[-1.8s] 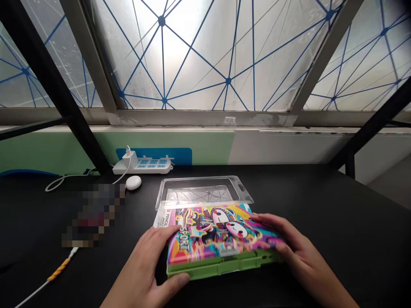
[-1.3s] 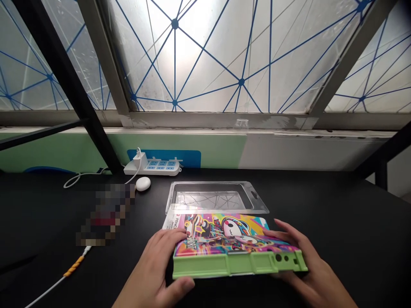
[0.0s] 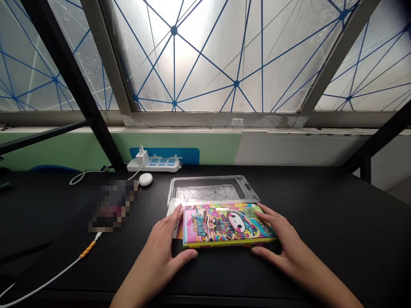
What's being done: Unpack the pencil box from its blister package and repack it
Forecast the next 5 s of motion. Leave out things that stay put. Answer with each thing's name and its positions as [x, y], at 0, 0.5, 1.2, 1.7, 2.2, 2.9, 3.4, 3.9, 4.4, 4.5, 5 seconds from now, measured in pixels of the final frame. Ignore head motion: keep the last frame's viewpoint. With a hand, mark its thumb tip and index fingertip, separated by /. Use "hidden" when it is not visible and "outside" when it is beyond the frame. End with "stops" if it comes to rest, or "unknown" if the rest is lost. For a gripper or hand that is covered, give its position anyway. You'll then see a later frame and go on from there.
colorful green cartoon pencil box: [228, 226] [226, 224] [222, 222] [224, 226] [224, 224] [214, 191] [210, 188] [207, 183] [199, 182] stops
clear plastic blister tray: [213, 191] [213, 191] [213, 191] [213, 191] [213, 191] [213, 191] [213, 191] [211, 183] [201, 182] [201, 182] [197, 185]
printed cartoon backing card: [220, 224] [220, 224] [220, 224] [220, 224] [220, 224] [220, 224] [220, 224] [213, 221] [213, 224] [215, 226] [247, 206]
left hand: [187, 246]/[181, 207] [184, 242]/[179, 205] [184, 239]/[187, 212] [184, 238]/[180, 209] [180, 237]/[180, 211] [190, 207]/[166, 170] [188, 198]/[185, 184] [209, 192]/[204, 178] [194, 181]/[195, 176] [193, 181]/[194, 175] [197, 185]/[194, 186]
right hand: [256, 242]/[254, 214] [214, 232]/[217, 211] [219, 208]/[219, 206] [274, 279]/[264, 217] [267, 228]/[257, 207] [253, 206]/[250, 189] [241, 204]/[236, 190] [221, 243]/[213, 215] [211, 212]/[219, 206] [214, 212]/[221, 207] [243, 187]/[251, 194]

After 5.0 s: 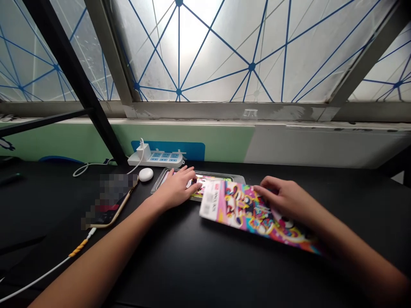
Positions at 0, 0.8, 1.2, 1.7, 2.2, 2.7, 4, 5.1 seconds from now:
colorful green cartoon pencil box: [201, 184] [200, 197] [201, 196] [201, 198] [214, 200] [222, 207] hidden hidden
clear plastic blister tray: [199, 185] [203, 197] [203, 198] [203, 199] [219, 202] [224, 208] hidden hidden
printed cartoon backing card: [258, 212] [301, 212] [296, 210] [293, 213] [287, 214] [285, 214] [235, 209] [233, 204]
left hand: [200, 184]/[197, 185] [209, 196]/[205, 182] [209, 197]/[210, 183] [209, 196]/[210, 184] [202, 172]/[204, 166] [178, 164]/[189, 164] [190, 183]/[190, 167] [190, 162]/[196, 178]
right hand: [254, 190]/[263, 198] [258, 187]/[271, 199] [260, 185]/[271, 196] [256, 184]/[268, 196] [254, 185]/[267, 198] [256, 198]/[261, 196] [243, 192]/[244, 194] [243, 191]/[256, 188]

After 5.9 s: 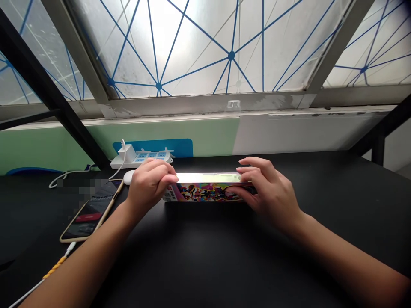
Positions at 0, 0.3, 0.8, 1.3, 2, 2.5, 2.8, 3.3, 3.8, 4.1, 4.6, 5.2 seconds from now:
colorful green cartoon pencil box: [209, 182] [209, 188] [205, 194] [206, 196] [207, 194] [204, 195] [204, 194] [212, 189] [211, 195] hidden hidden hidden
clear plastic blister tray: [211, 179] [211, 187] [207, 194] [208, 196] [209, 195] [206, 196] [206, 195] [214, 189] [212, 198] hidden hidden hidden
printed cartoon backing card: [214, 192] [213, 201] [209, 205] [210, 206] [210, 203] [208, 197] [208, 196] [215, 178] [213, 186] [212, 192] [218, 192] [230, 189]
left hand: [177, 173]/[172, 182] [201, 204]/[194, 180] [200, 212]/[197, 182] [199, 214]/[199, 182] [206, 209]/[200, 179] [191, 184]/[184, 168] [191, 182]/[184, 176] [200, 196]/[186, 181] [196, 203]/[195, 192] [201, 209]/[201, 192] [196, 208]/[193, 174] [183, 182]/[175, 189]
right hand: [233, 184]/[243, 182] [227, 197]/[234, 199] [222, 212]/[221, 217] [222, 213]/[216, 187] [226, 210]/[218, 181] [225, 206]/[218, 184] [224, 209]/[228, 198] [234, 193]/[235, 174] [234, 198]/[225, 187] [231, 204]/[219, 194] [224, 214]/[214, 193] [225, 210]/[218, 190]

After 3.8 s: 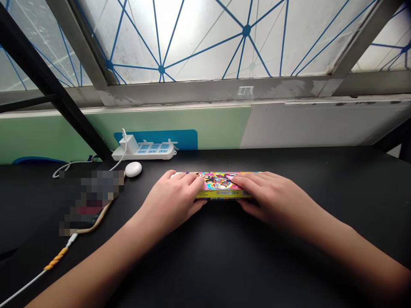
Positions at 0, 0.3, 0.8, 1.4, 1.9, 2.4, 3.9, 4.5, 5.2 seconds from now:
colorful green cartoon pencil box: [217, 192] hidden hidden hidden hidden hidden [191, 185] [189, 179] [209, 175]
clear plastic blister tray: [218, 195] hidden hidden hidden hidden hidden [191, 186] [191, 179] [213, 177]
printed cartoon backing card: [219, 181] [218, 189] [224, 188] [238, 185] [252, 187] [234, 182] [274, 184] [309, 184] [217, 218]
left hand: [201, 199]/[199, 187] [206, 206]/[206, 188] [201, 205]/[198, 168] [186, 176]/[178, 184] [200, 178]/[187, 189] [185, 168]/[173, 177] [205, 190]/[204, 173] [197, 184]/[195, 168] [219, 182]/[213, 166]
right hand: [243, 195]/[233, 183] [238, 201]/[226, 190] [230, 212]/[220, 189] [232, 208]/[224, 186] [208, 216]/[199, 190] [189, 207]/[179, 181] [254, 191]/[227, 181] [284, 182]/[250, 169] [163, 248]/[165, 212]

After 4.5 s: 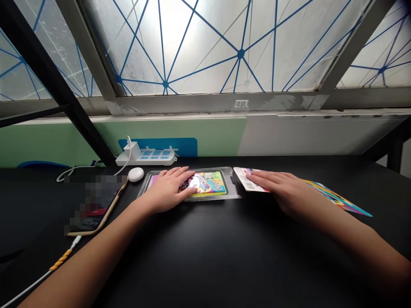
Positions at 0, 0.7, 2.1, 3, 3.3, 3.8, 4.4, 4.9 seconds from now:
colorful green cartoon pencil box: [189, 184] [208, 181] [206, 182] [207, 182] [207, 182] [204, 180] [219, 227] [219, 227]
clear plastic blister tray: [191, 184] [211, 183] stops
printed cartoon backing card: [301, 190] [215, 223] stops
left hand: [197, 189]/[194, 174] [217, 187]/[212, 173] [215, 202]/[211, 172] [205, 184]/[210, 175] [205, 184]/[204, 175] [194, 179]/[190, 170] [180, 243]/[179, 216] [174, 247]/[174, 207]
right hand: [277, 188]/[246, 176] [164, 249]/[166, 216] [168, 252]/[165, 219] [228, 185]/[229, 173] [228, 190]/[229, 174] [229, 188]/[230, 170] [273, 238]/[261, 237] [255, 250]/[251, 225]

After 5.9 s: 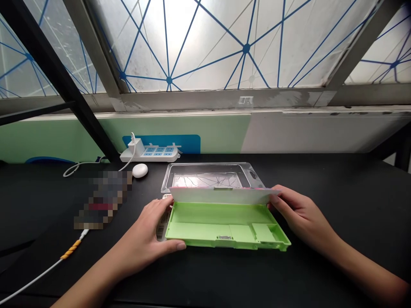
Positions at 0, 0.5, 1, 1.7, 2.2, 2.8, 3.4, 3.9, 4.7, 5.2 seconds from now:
colorful green cartoon pencil box: [225, 222] [225, 216] [228, 225] [223, 224] [224, 223] [224, 219] [225, 218] [225, 220] [211, 164] [210, 174]
left hand: [178, 238]/[174, 198] [175, 218]/[176, 203] [182, 221]/[185, 216] [182, 248]/[176, 195] [181, 243]/[173, 189] [185, 241]/[183, 205] [177, 241]/[177, 199] [153, 226]/[172, 201] [183, 171]/[168, 148] [186, 183]/[177, 164]
right hand: [270, 196]/[269, 207] [265, 228]/[259, 211] [264, 212]/[258, 206] [244, 218]/[239, 208] [213, 209]/[214, 208] [219, 199]/[215, 199] [282, 261]/[264, 224] [281, 230]/[273, 215] [248, 178]/[248, 165] [247, 182]/[241, 172]

